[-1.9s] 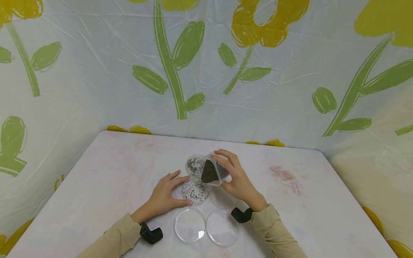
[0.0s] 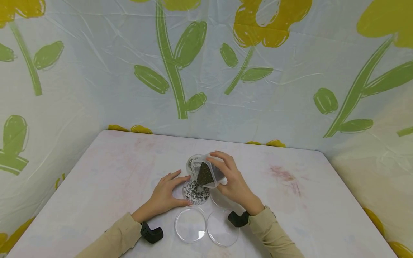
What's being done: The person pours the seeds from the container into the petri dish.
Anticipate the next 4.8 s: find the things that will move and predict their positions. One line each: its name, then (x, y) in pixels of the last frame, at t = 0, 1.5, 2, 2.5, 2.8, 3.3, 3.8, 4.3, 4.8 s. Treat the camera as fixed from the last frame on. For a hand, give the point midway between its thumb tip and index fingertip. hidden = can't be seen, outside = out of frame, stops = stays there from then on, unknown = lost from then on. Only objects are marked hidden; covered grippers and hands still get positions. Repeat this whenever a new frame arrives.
clear plastic seed container: (208, 172) (220, 163) (238, 155) (244, 158) stops
right hand: (217, 170) (231, 162) (247, 156) (254, 158) (256, 158) (260, 164) (248, 183) (239, 195) (237, 194)

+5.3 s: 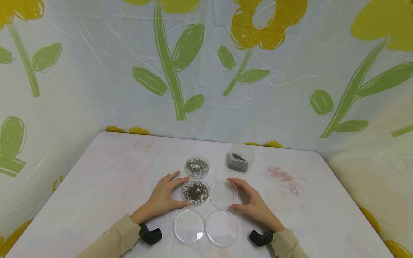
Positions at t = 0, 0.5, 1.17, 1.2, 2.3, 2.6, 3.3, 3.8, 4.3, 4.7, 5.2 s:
clear petri dish lid: (223, 194) (222, 193) (212, 185) (211, 185) (197, 189) (195, 189) stops
left hand: (196, 191) (196, 191) (196, 191) (196, 191) (195, 189) (194, 190) (194, 191) (186, 198) (191, 227) (195, 233) (196, 232)
right hand: (236, 193) (233, 189) (219, 181) (217, 182) (197, 188) (196, 190) (195, 193) (213, 175) (259, 150) (260, 156) (252, 158)

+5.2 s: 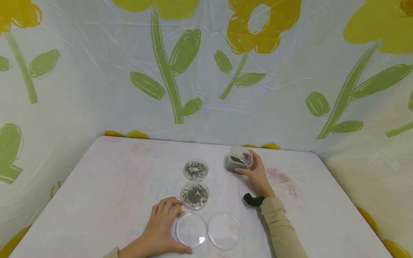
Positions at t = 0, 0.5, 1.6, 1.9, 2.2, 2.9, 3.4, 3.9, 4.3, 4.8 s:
clear plastic seed container: (240, 161) (241, 161) (228, 170) (217, 180) (214, 186) (205, 200) (204, 201) stops
right hand: (250, 160) (250, 161) (237, 171) (228, 178) (224, 182) (213, 193) (210, 196) (206, 198) (206, 199) (209, 197)

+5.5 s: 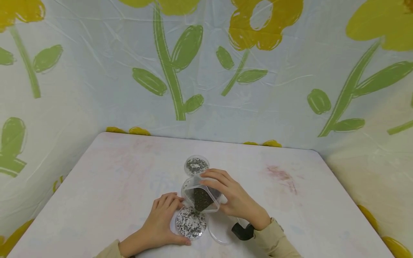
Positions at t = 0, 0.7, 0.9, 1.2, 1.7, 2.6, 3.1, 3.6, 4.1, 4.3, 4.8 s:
clear plastic seed container: (205, 195) (204, 194) (205, 194) (205, 193) (203, 195) (205, 192) (206, 191) (218, 175) (234, 158) stops
right hand: (214, 190) (215, 189) (216, 188) (216, 188) (211, 191) (216, 188) (215, 186) (228, 175) (244, 159) (245, 158) (249, 159)

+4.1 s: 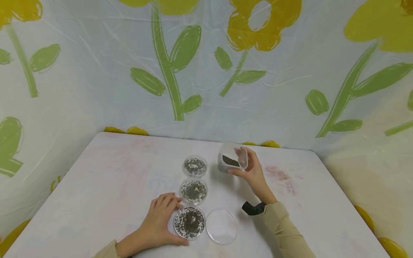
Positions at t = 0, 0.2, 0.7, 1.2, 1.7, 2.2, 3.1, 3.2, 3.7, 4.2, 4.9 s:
clear petri dish lid: (221, 226) (221, 226) (221, 226) (221, 226) (221, 226) (222, 224) (220, 217) (218, 216) (210, 216) (193, 221) (191, 223)
right hand: (242, 159) (243, 159) (247, 160) (254, 171) (239, 205) (229, 224) (227, 211) (226, 208) (215, 213) (196, 218) (193, 227)

